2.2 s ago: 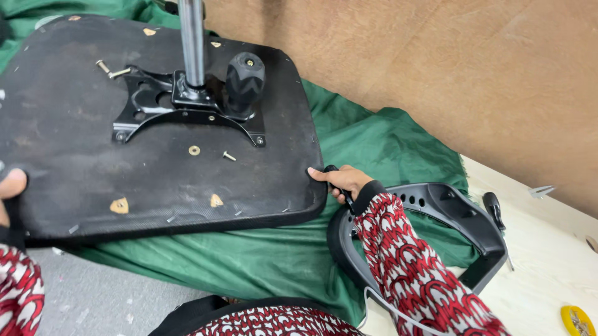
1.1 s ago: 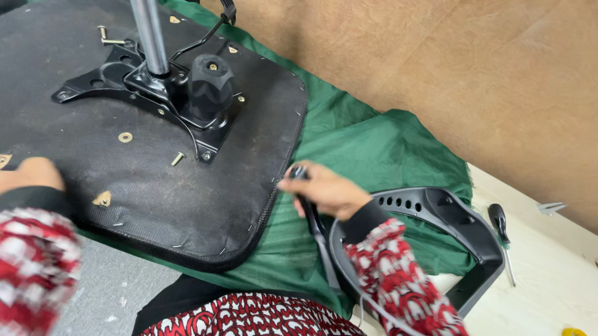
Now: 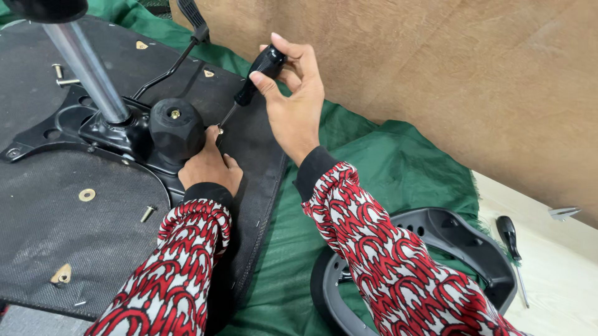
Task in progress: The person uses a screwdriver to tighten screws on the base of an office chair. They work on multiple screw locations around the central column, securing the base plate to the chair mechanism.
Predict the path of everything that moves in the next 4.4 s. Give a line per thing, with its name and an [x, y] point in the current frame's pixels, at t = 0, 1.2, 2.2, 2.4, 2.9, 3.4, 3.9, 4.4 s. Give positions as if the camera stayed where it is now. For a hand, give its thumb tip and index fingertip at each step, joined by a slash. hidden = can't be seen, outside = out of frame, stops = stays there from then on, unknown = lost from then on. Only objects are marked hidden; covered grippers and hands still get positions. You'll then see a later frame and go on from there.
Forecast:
black-handled screwdriver: [250, 88] [232, 83] [217, 65] [221, 69] [235, 77] [232, 90] [244, 92] [232, 97]
right hand: [254, 78]/[274, 42] [221, 59]/[246, 29] [195, 51]/[214, 12] [209, 48]/[223, 9] [234, 60]/[244, 28] [222, 35]/[231, 48] [246, 23]/[244, 53] [242, 16]/[235, 48]

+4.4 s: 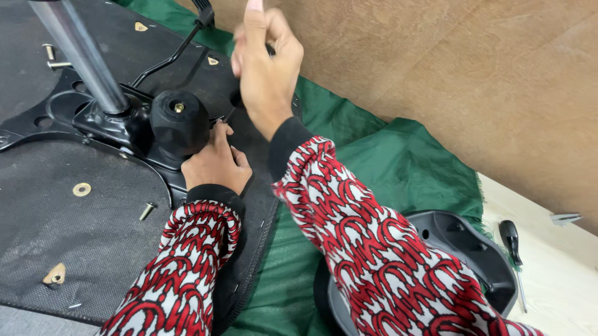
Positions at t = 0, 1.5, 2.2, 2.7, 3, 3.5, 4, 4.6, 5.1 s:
black-handled screwdriver: [241, 91] [248, 72] [241, 73] [215, 63] [196, 67] [206, 67] [211, 69] [222, 73] [208, 61]
silver screw: [222, 120] [221, 125] [219, 122] [213, 123] [211, 124] [209, 122] [204, 122] stops
left hand: [233, 150]/[226, 131] [230, 154]/[222, 137] [229, 160]/[222, 137] [232, 170]/[210, 123] [233, 171]/[214, 127] [234, 171]/[223, 144] [231, 172]/[222, 150] [230, 172]/[224, 158] [228, 173]/[223, 162]
right hand: [256, 2]/[246, 37] [257, 59]/[274, 23] [245, 55]/[248, 9] [211, 51]/[202, 1] [190, 55]/outside [206, 57]/[191, 7] [222, 55]/outside [223, 54]/[233, 12] [210, 39]/outside

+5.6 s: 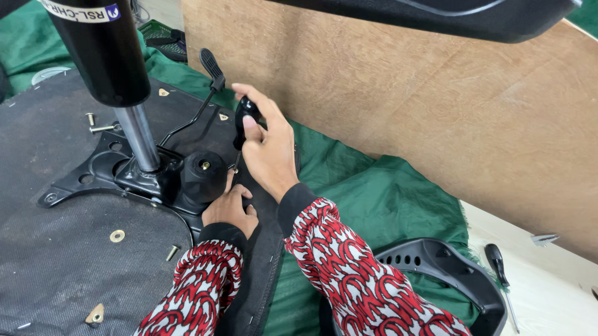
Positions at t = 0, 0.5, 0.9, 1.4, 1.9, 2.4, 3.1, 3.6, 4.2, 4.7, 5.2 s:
black-handled screwdriver: [242, 133] [250, 139] [248, 138] [254, 138] [254, 141] [258, 138] [257, 133] [261, 134] [253, 136] [251, 136] [253, 131]
left hand: [250, 210]/[244, 198] [252, 208]/[242, 188] [252, 209]/[243, 190] [251, 209]/[244, 195] [251, 210]/[245, 200] [251, 210]/[246, 200] [251, 209]/[247, 201] [251, 208]/[247, 200] [249, 209]/[247, 197] [261, 191]/[243, 167] [258, 195]/[244, 174]
right hand: [244, 119]/[236, 84] [250, 126]/[256, 96] [248, 128]/[250, 95] [251, 123]/[258, 99] [256, 122]/[247, 89] [269, 120]/[262, 89] [264, 119]/[266, 82] [269, 129]/[268, 91] [254, 123]/[250, 87] [258, 127]/[253, 88] [256, 119]/[258, 86]

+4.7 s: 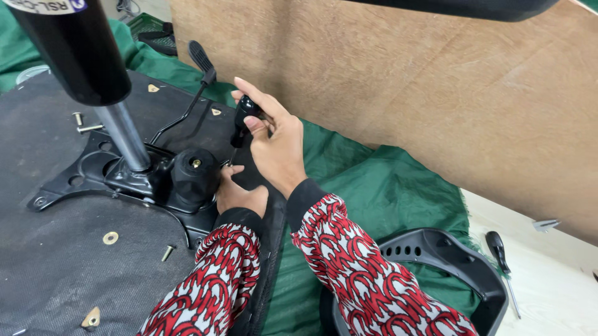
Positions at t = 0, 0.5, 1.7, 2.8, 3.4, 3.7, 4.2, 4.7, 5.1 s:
black-handled screwdriver: [240, 130] [243, 125] [244, 129] [248, 130] [252, 130] [248, 133] [254, 135] [252, 134] [244, 138]
left hand: [257, 185]/[237, 162] [254, 190]/[238, 170] [254, 185]/[241, 172] [254, 186]/[242, 173] [254, 187]/[243, 173] [255, 187]/[245, 174] stops
right hand: [247, 121]/[239, 80] [244, 112]/[244, 77] [254, 119]/[246, 88] [258, 114]/[247, 77] [246, 113]/[256, 84] [254, 114]/[243, 85] [258, 117]/[263, 90] [258, 120]/[258, 92] [244, 126]/[236, 91]

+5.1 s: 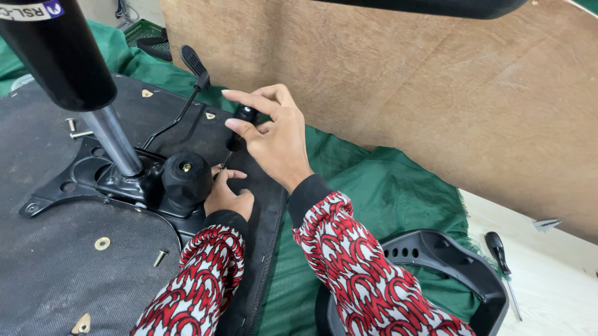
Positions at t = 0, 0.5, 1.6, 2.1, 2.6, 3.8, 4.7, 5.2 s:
left hand: [243, 191]/[240, 178] [239, 192]/[240, 182] [241, 197]/[238, 187] [241, 198]/[239, 188] [242, 200]/[240, 190] stops
right hand: [235, 126]/[227, 90] [238, 124]/[222, 92] [229, 118]/[231, 85] [239, 120]/[234, 88] [233, 115]/[223, 85] [228, 109]/[228, 78] [219, 116]/[213, 86] [228, 110]/[227, 82]

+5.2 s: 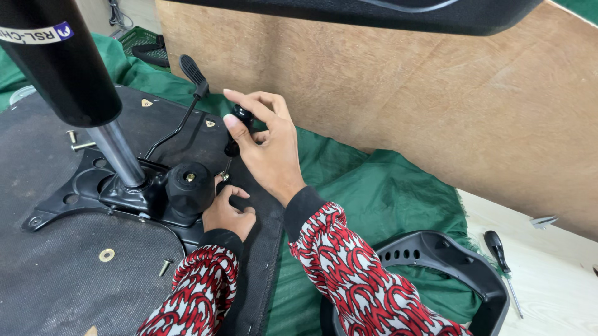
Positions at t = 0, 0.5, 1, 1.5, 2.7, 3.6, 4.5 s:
right hand: [229, 120]/[228, 93] [216, 129]/[208, 108] [234, 125]/[228, 102] [233, 128]/[226, 103] [228, 120]/[236, 94] [241, 120]/[232, 87] [228, 127]/[225, 97]

